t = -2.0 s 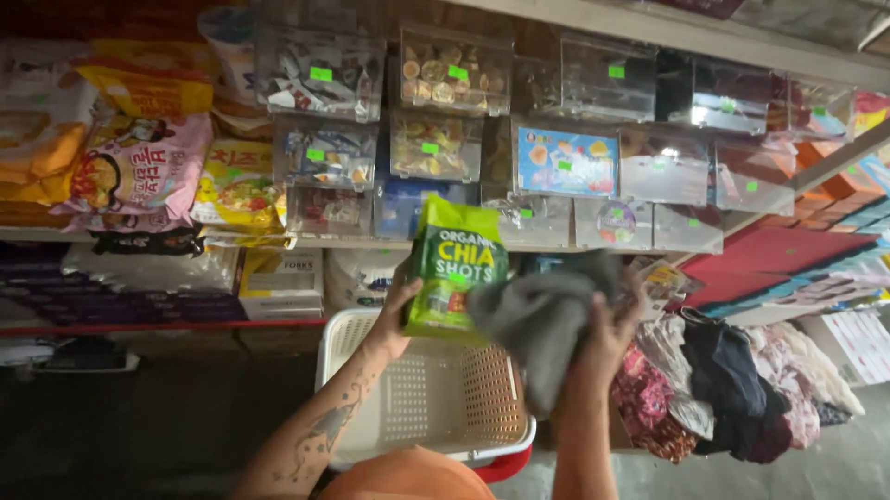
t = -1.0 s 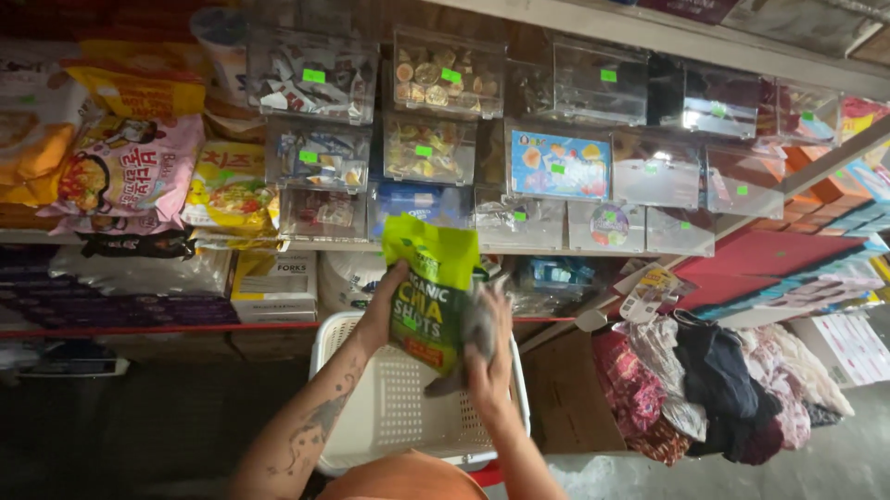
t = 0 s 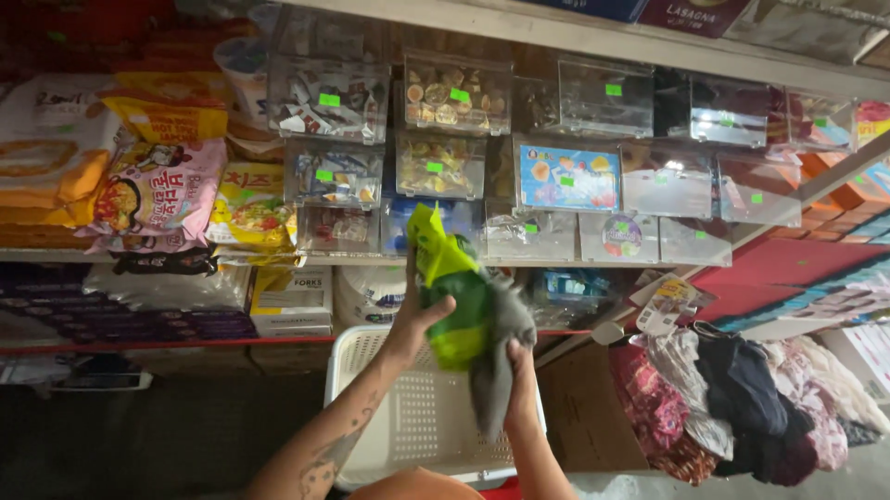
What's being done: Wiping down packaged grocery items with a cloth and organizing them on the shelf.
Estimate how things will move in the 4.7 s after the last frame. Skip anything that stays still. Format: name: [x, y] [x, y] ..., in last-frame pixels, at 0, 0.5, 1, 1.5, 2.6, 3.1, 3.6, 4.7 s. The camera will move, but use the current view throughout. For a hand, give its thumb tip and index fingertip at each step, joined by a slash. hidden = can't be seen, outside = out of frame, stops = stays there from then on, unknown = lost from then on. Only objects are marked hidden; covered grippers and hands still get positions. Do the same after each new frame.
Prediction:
green Organic Chia Shots bag: [451, 289] [454, 315] [454, 313] [457, 279] outside outside outside outside
gray cloth: [501, 350] [499, 267] [499, 288] [565, 282] [468, 116] [481, 122] [474, 138] [493, 141]
left hand: [449, 303]/[413, 241] [428, 309]/[444, 291] [420, 303]/[438, 302] [436, 303]/[391, 192] outside outside outside outside
right hand: [519, 343]/[508, 320] [508, 283]/[505, 262] [503, 293]/[503, 273] [557, 290]/[559, 274] outside outside outside outside

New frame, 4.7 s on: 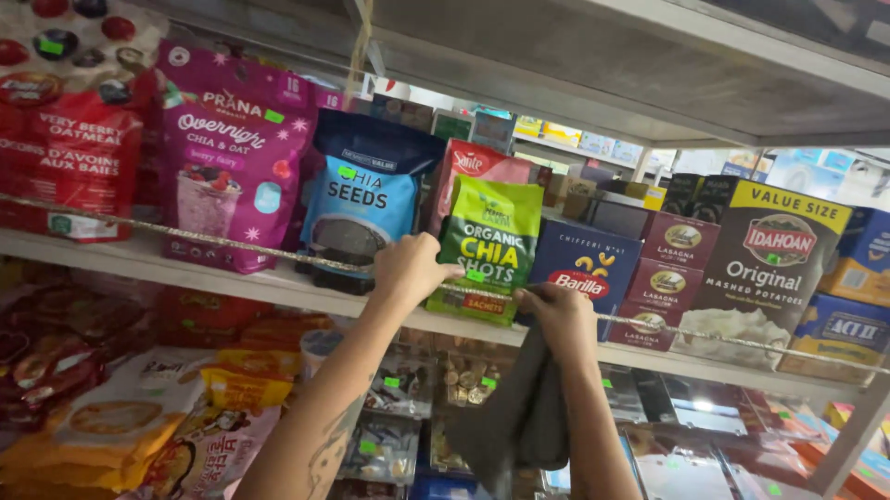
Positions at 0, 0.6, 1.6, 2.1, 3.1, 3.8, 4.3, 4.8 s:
gray cloth: [517, 410] [504, 395] [503, 404] [519, 484] outside hidden hidden outside
right hand: [520, 292]/[529, 290] [510, 283]/[533, 290] [514, 287]/[539, 293] [545, 420]/[554, 407] outside outside outside outside

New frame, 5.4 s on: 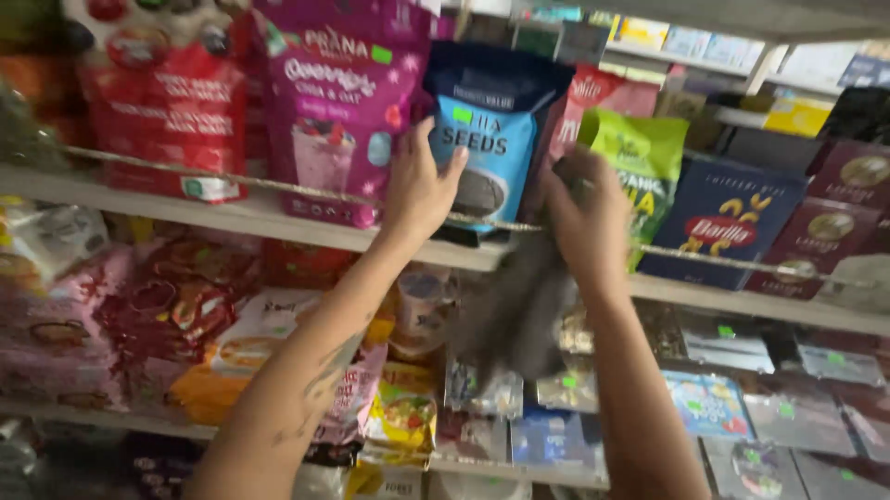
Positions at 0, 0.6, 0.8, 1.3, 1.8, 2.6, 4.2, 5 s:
gray cloth: [517, 306] [494, 270] [491, 265] outside outside [483, 488] hidden outside
blue chia seeds bag: [484, 142] [484, 154] [513, 133] outside outside hidden hidden outside
blue chia seeds bag: hidden hidden hidden hidden hidden [420, 198] [426, 337] outside
left hand: [466, 151]/[439, 115] [454, 86]/[444, 80] [468, 50]/[458, 32] [426, 454]/[410, 437] outside [413, 353]/[415, 339] [440, 278]/[436, 256] outside
right hand: [548, 177]/[567, 160] [548, 116]/[548, 122] [614, 122]/[623, 112] [625, 490]/[630, 487] outside [476, 422]/[481, 406] unknown

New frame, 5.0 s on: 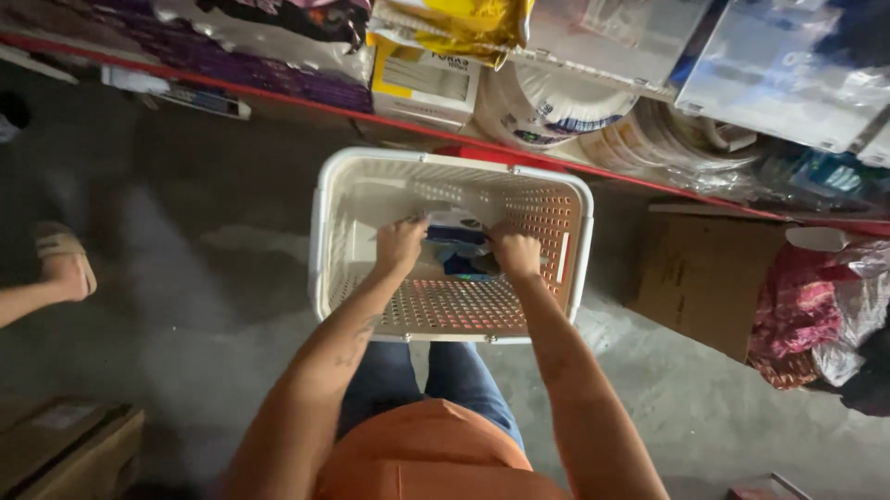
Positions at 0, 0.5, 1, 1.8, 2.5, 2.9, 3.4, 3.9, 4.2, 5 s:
gray cloth: [487, 262] [516, 296] hidden hidden hidden hidden [517, 287] [450, 262] [498, 257] hidden
blue chia seeds bag: [455, 232] [464, 191] stops
blue chia seeds bag: hidden hidden hidden hidden hidden hidden [454, 204] [421, 223] [437, 214] [437, 214]
left hand: [421, 231]/[424, 231] [487, 222]/[487, 212] unknown
right hand: [489, 237]/[492, 236] [503, 228]/[502, 208] unknown

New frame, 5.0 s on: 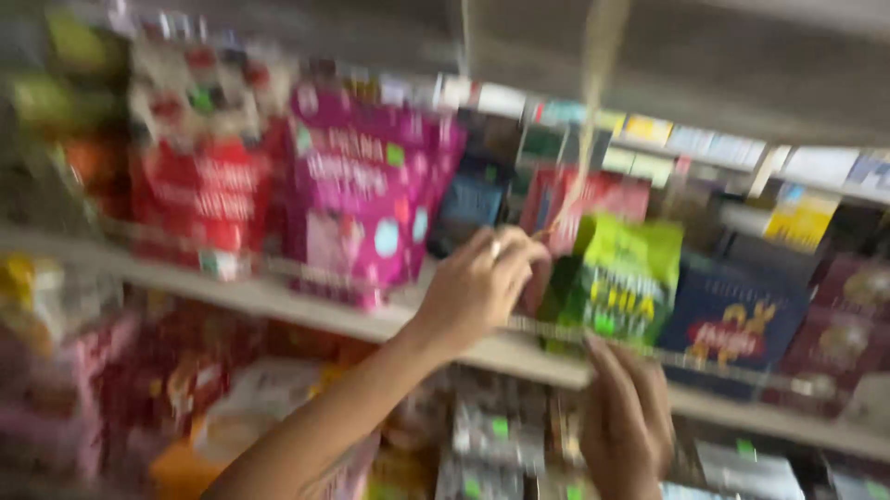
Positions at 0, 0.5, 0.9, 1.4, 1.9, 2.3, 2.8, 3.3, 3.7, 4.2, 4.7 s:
gray cloth: hidden hidden hidden hidden hidden hidden outside outside outside [515, 206] [462, 290]
blue chia seeds bag: [470, 206] [470, 206] [504, 187] [496, 219] [594, 182] [481, 427] outside outside stops
left hand: [523, 281]/[531, 259] [476, 184]/[463, 169] [495, 176]/[485, 163] [486, 166]/[477, 152] [574, 157]/[539, 84] [444, 433]/[455, 395] outside outside outside [469, 187]/[496, 171] [507, 232]/[498, 203]
right hand: [598, 372]/[588, 339] [494, 173]/[497, 167] [515, 164]/[506, 171] [520, 155]/[530, 167] [729, 124]/[748, 127] [568, 436]/[573, 444] outside outside outside [551, 227]/[562, 221] [460, 307]/[438, 297]

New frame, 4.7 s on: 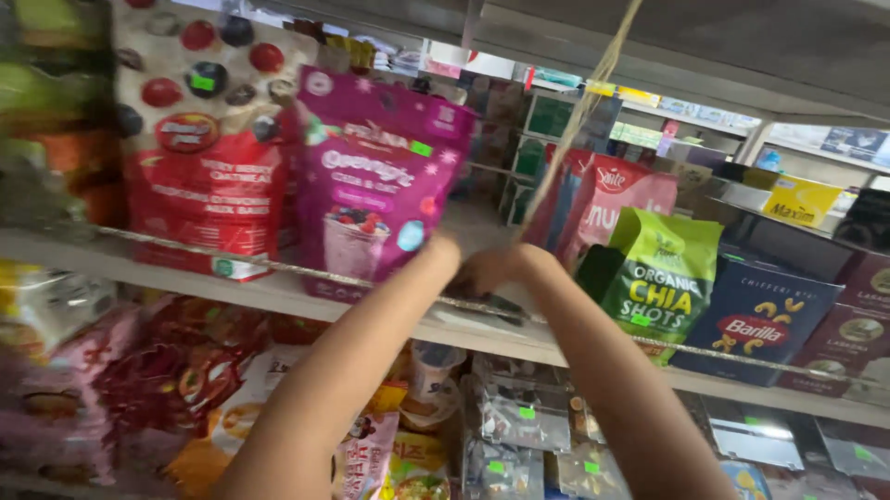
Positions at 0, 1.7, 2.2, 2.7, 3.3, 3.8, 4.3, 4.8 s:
gray cloth: [476, 282] [614, 292] outside outside outside outside outside outside
right hand: [471, 299]/[447, 289] [588, 316]/[590, 298] outside outside outside outside outside outside

